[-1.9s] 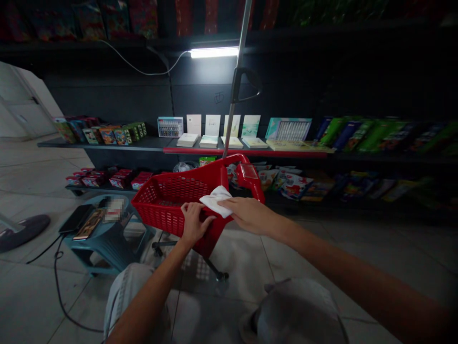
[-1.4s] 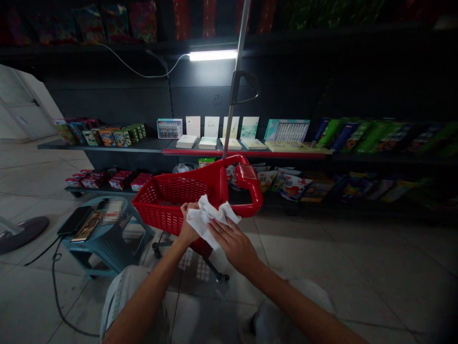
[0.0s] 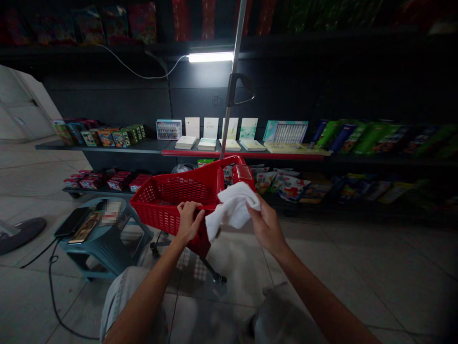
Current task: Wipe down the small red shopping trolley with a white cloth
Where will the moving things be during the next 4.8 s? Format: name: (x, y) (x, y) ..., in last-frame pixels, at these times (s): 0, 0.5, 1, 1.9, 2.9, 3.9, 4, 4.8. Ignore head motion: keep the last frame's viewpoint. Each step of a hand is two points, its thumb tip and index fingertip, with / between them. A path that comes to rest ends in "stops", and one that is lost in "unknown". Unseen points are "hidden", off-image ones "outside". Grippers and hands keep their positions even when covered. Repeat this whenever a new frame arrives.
white cloth: (233, 207) (228, 207) (229, 203) (241, 180) (236, 191) (268, 188) (271, 176) (218, 185)
left hand: (202, 210)/(203, 209) (201, 209)/(201, 210) (189, 204)/(190, 212) (178, 203)/(175, 210) (219, 219)/(215, 199) (181, 199)/(186, 195) (180, 201)/(184, 194) (199, 211)/(203, 208)
right hand: (249, 203)/(240, 194) (222, 218)/(210, 209) (236, 217)/(221, 209) (248, 188)/(241, 179) (226, 200)/(222, 195) (283, 181)/(275, 178) (283, 168)/(273, 166) (217, 187)/(215, 180)

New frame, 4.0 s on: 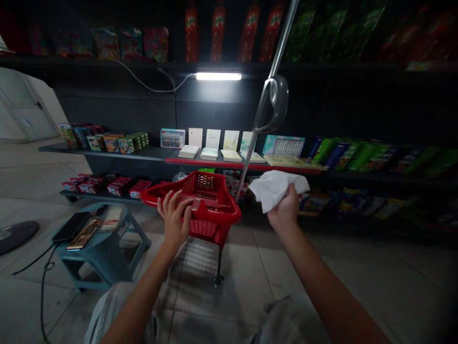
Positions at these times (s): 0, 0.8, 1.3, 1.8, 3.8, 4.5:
small red shopping trolley: (200, 207) (196, 202) (202, 199) (206, 198) (208, 206) (209, 203)
white cloth: (276, 188) (225, 194) (204, 204) (204, 203) (249, 215) (216, 224)
left hand: (189, 208)/(193, 201) (209, 219)/(212, 217) (177, 211)/(181, 206) (205, 223)/(207, 204) (202, 210)/(202, 204) (205, 213)/(205, 199)
right hand: (288, 181)/(278, 178) (224, 196)/(222, 189) (205, 206)/(201, 200) (204, 212)/(197, 203) (243, 215)/(245, 213) (212, 226)/(213, 218)

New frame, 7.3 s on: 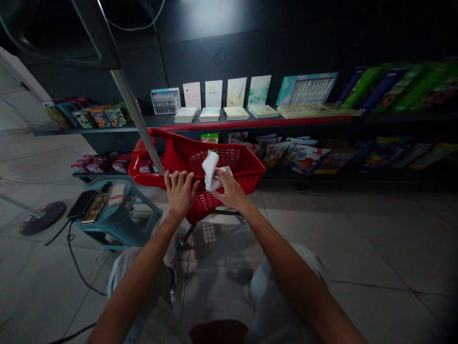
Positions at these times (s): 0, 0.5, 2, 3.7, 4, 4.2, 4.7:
white cloth: (213, 171) (242, 172) (256, 170) hidden (194, 213) (205, 194) (217, 175)
right hand: (212, 190)/(210, 173) (234, 181)/(235, 169) (260, 175)/(253, 169) unknown

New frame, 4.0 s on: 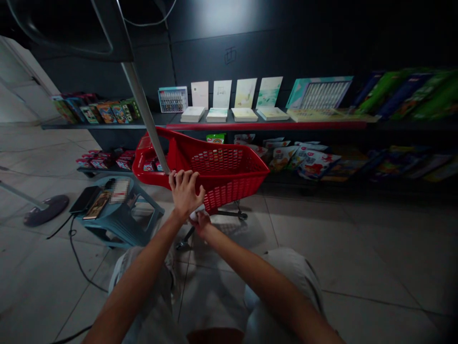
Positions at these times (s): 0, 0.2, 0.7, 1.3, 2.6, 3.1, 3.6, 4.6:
small red shopping trolley: (208, 175) (208, 175) (205, 176) (202, 176) (202, 174) (203, 169) (203, 171) (198, 175)
white cloth: (197, 214) (210, 196) (224, 177) (237, 176) (220, 204) (214, 207) (212, 204) (213, 209)
left hand: (202, 186)/(200, 174) (201, 187)/(200, 175) (200, 188)/(198, 176) (191, 186)/(190, 176) (208, 193)/(208, 187) (211, 205)/(218, 194) (205, 199)/(208, 198) (199, 207)/(201, 206)
right hand: (196, 204)/(195, 204) (204, 195)/(204, 193) (230, 185)/(223, 171) (241, 182)/(235, 172) (229, 207)/(219, 201) (218, 212)/(212, 202) (212, 205)/(210, 198) (215, 206)/(215, 211)

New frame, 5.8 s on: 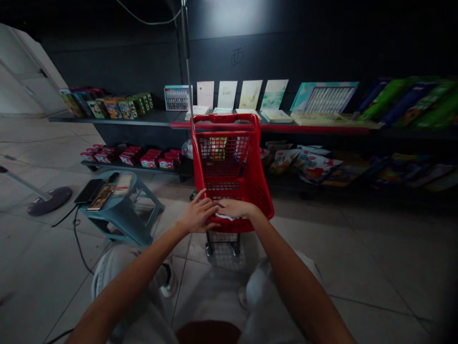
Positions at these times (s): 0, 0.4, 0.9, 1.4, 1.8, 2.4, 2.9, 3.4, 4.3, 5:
small red shopping trolley: (229, 178) (230, 177) (231, 172) (227, 169) (225, 170) (222, 170) (223, 169) (223, 169) (220, 170) (210, 170)
white cloth: (225, 216) (243, 209) (238, 199) (258, 184) (269, 188) (242, 214) (225, 216) (238, 213) (258, 187) (244, 186)
left hand: (220, 224)/(217, 214) (218, 221)/(214, 212) (219, 213)/(215, 205) (219, 206)/(215, 202) (220, 208)/(216, 203) (221, 209)/(216, 204) (220, 211)/(218, 204) (221, 213)/(221, 205) (223, 215)/(227, 203) (228, 212)/(219, 210)
right hand: (211, 210)/(211, 208) (241, 207)/(238, 210) (241, 200)/(236, 197) (259, 184)/(257, 177) (276, 188)/(278, 181) (240, 214)/(244, 209) (213, 213)/(216, 208) (239, 213)/(241, 209) (257, 194)/(270, 182) (247, 199)/(237, 189)

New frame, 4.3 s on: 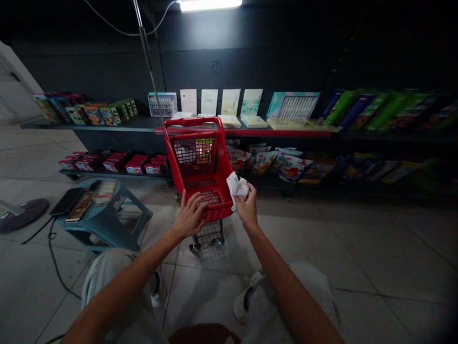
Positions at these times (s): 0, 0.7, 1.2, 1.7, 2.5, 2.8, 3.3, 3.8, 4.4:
small red shopping trolley: (200, 174) (192, 174) (194, 183) (197, 187) (202, 194) (204, 198) (203, 204) stops
white cloth: (237, 188) (223, 188) (219, 187) (222, 188) (218, 166) (202, 148) (214, 143) (186, 188) (203, 198)
left hand: (205, 217)/(208, 205) (210, 214)/(201, 213) (199, 228)/(191, 229) (175, 190)/(170, 177) (183, 197)/(183, 192) (187, 202)/(186, 199) (188, 207)/(187, 203) (191, 208)/(190, 202) (193, 208)/(191, 198)
right hand: (236, 195)/(247, 183) (227, 201)/(218, 191) (223, 195)/(215, 185) (225, 196)/(217, 188) (221, 175)/(213, 165) (206, 154)/(207, 144) (216, 151)/(215, 141) (189, 185)/(185, 179) (209, 196)/(206, 194)

